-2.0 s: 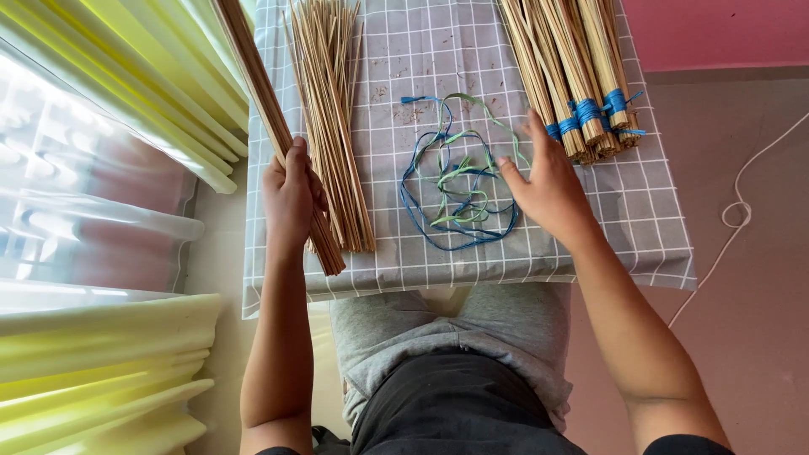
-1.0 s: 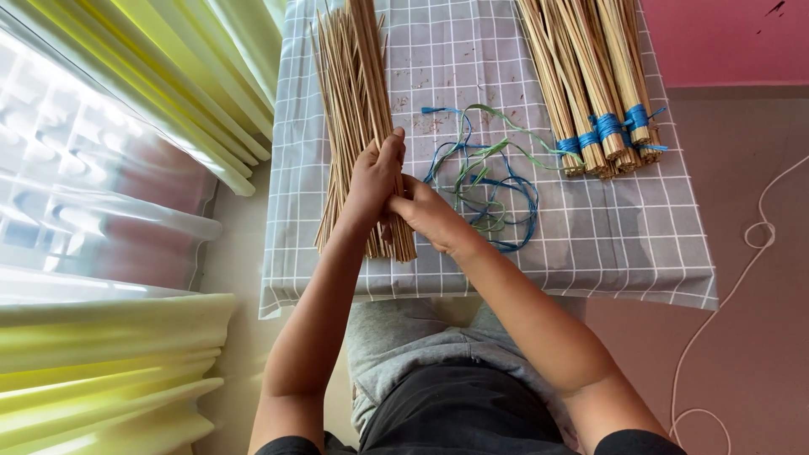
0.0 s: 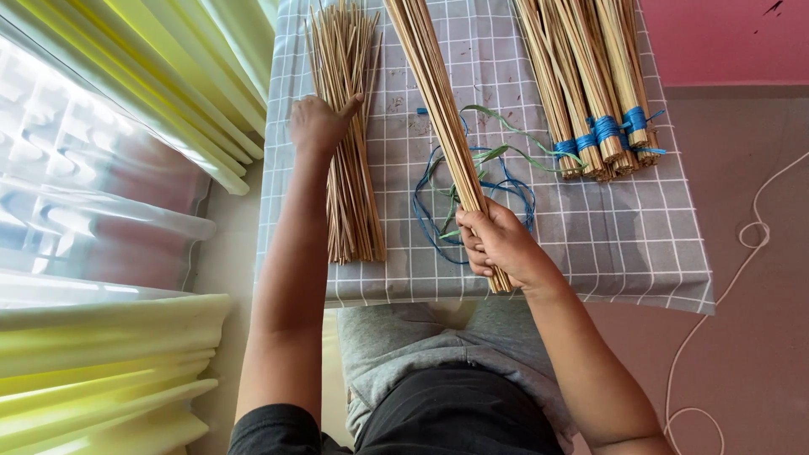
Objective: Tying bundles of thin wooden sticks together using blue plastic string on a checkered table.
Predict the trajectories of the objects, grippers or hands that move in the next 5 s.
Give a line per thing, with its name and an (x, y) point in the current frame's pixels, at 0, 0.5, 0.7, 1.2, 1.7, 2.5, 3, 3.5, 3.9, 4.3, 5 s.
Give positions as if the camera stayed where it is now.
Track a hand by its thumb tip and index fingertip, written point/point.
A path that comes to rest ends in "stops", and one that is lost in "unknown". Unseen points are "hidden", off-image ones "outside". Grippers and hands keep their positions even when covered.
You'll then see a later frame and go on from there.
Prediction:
untied bunch of thin wooden sticks: (446, 126) (451, 129) (449, 130) (439, 130) (425, 131) (351, 116) (346, 123) hidden hidden hidden hidden
left hand: (362, 95)/(320, 113) (368, 111)/(333, 108) (373, 123)/(333, 99) (365, 132)/(356, 80) (364, 130)/(350, 81) (374, 96)/(355, 121) (353, 107)/(342, 120) (375, 119)/(342, 123) (361, 118)/(327, 129) (358, 136)/(339, 138) (350, 133)/(333, 125)
right hand: (456, 214)/(456, 221) (460, 217)/(459, 225) (458, 219)/(459, 227) (450, 221)/(454, 232) (426, 217)/(430, 226) (353, 186)/(355, 187) (335, 187)/(361, 168) (354, 192)/(367, 156) (351, 162)/(380, 141) (348, 167)/(369, 135) (353, 166)/(372, 139)

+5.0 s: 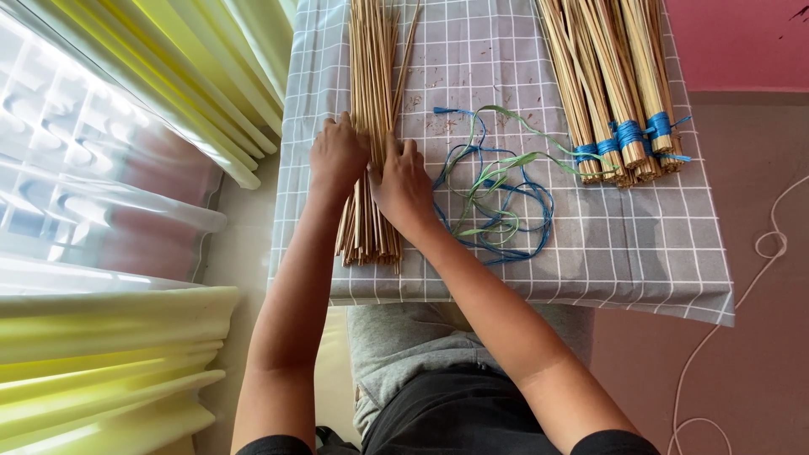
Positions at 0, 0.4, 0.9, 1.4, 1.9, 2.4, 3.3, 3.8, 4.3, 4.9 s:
green plastic string: (497, 171) (497, 171) (497, 171) (497, 171) (497, 171) (531, 298) (523, 223) (524, 143) (518, 189) (512, 189)
left hand: (368, 132)/(351, 123) (365, 137)/(355, 128) (372, 135)/(352, 123) (382, 129)/(373, 110) (698, 393)/(727, 404) (522, 328)/(505, 331) (467, 216)/(465, 215) (562, 29)/(618, 27) (484, 142)/(537, 129) (462, 147)/(488, 141)
right hand: (371, 165)/(390, 139) (374, 154)/(392, 138) (380, 153)/(398, 136) (397, 160)/(404, 145) (355, 335)/(345, 388) (610, 260)/(601, 280) (583, 251)/(564, 254) (464, 172)/(417, 175) (431, 316)/(401, 327) (523, 310)/(516, 328)

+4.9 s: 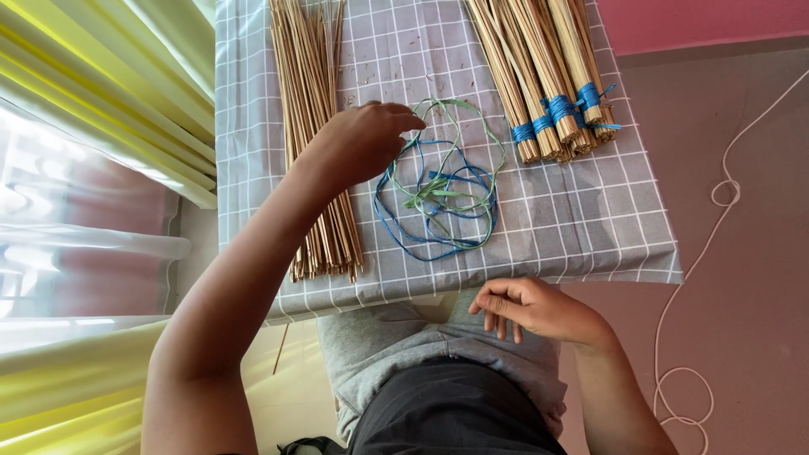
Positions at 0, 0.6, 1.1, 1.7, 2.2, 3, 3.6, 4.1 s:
bundle of thin wooden sticks: (573, 48) (574, 28) (578, 15) (572, 37) (357, 112) (347, 123) (372, 120) (379, 123)
blue plastic string: (588, 96) hidden hidden (590, 134) (416, 248) (386, 236) (387, 245) (384, 246)
left hand: (395, 140)/(422, 130) (449, 293)/(456, 290) (452, 319)/(460, 318) (460, 286)/(470, 281) (371, 127)/(401, 132) (355, 94)/(376, 119) (374, 97)/(395, 123) (376, 93)/(396, 120)
right hand: (479, 297)/(476, 315) (587, 68)/(602, 72) (599, 46)/(615, 53) (590, 90)/(582, 103) (438, 202)/(415, 196) (426, 242)/(414, 214) (410, 250)/(397, 247) (404, 254)/(399, 244)

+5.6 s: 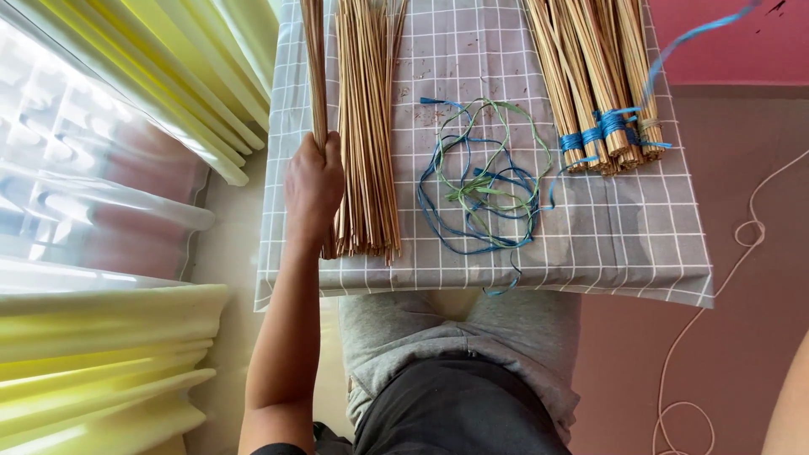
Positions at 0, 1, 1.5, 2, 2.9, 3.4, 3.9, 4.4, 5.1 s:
bundle of thin wooden sticks: (319, 107) (338, 115) (347, 116) hidden hidden hidden hidden hidden hidden
blue plastic string: hidden hidden hidden (582, 93) (525, 181) stops
left hand: (336, 135)/(331, 161) (344, 152)/(334, 160) (360, 150)/(328, 153) (360, 150)/(327, 152) (340, 165)/(317, 149) (319, 152)/(305, 144) (314, 130)/(317, 126) (310, 139)/(318, 128) (322, 145)/(319, 130)

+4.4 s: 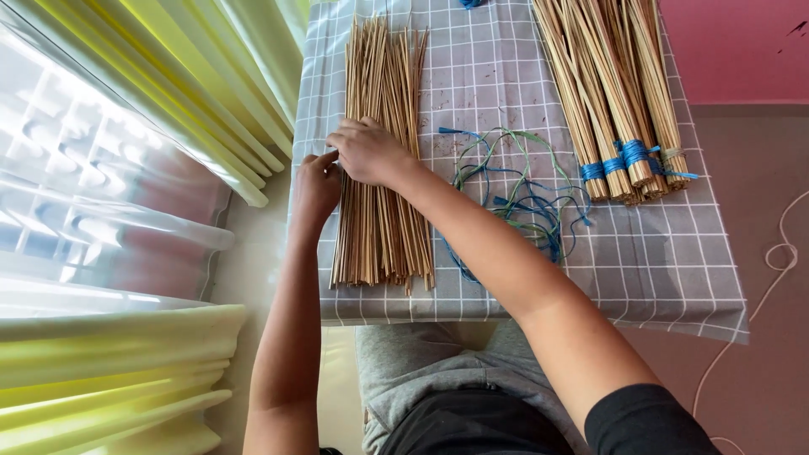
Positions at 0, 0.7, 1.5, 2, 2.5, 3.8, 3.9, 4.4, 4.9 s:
pile of loose wooden sticks: (383, 162) (385, 159) (400, 164) stops
bundle of thin wooden sticks: (612, 83) (612, 83) (612, 83) (624, 80) (621, 83) (469, 127) (467, 129) (457, 136) (468, 144)
blue plastic string: (635, 153) (635, 153) (635, 153) hidden hidden (464, 249) (465, 250) (445, 254) (445, 253)
left hand: (333, 167)/(341, 156) (345, 173)/(342, 159) (332, 171)/(341, 158) (329, 170)/(350, 151) (374, 182)/(411, 166) (494, 113)/(498, 156) (492, 113)/(495, 152) (476, 122)/(480, 148) (495, 122)/(485, 157)
right hand: (340, 153)/(332, 148) (343, 157)/(349, 152) (381, 154)/(378, 142) (621, 104)/(647, 112) (620, 111)/(650, 117) (512, 251)/(503, 240) (507, 255)/(491, 246) (477, 258)/(468, 255) (477, 258)/(469, 256)

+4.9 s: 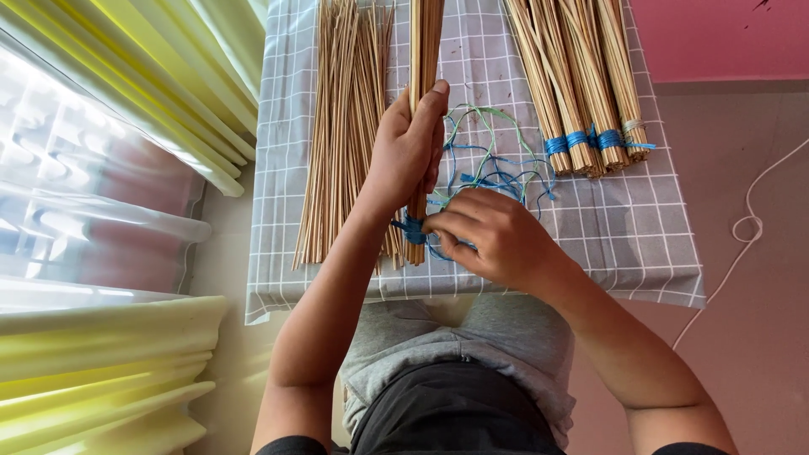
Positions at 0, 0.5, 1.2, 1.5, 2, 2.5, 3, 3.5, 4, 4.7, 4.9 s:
bundle of thin wooden sticks: (422, 114) (433, 108) (434, 106) (417, 103) (395, 95) (342, 96) (266, 96) (312, 119) (333, 124) stops
blue plastic string: (413, 230) (411, 231) (426, 223) (430, 212) (445, 254) (481, 275) (637, 159) (516, 90) (535, 127) stops
left hand: (444, 87)/(436, 125) (453, 88)/(454, 113) (452, 76)/(455, 110) (425, 54)/(434, 88) (390, 44)/(405, 81) (324, 41)/(345, 74) (253, 58)/(271, 85) (327, 135)/(324, 160) (337, 151)/(327, 160) (357, 156)/(319, 146) (365, 152)/(320, 149)
right hand: (436, 229)/(427, 228) (427, 227)/(429, 228) (449, 233)/(452, 229) (455, 233)/(459, 226) (442, 243)/(428, 247) (479, 269)/(480, 282) (647, 132)/(635, 133) (537, 100)/(542, 102) (510, 160)/(519, 170) (490, 187)/(503, 201) (446, 221)/(455, 229)

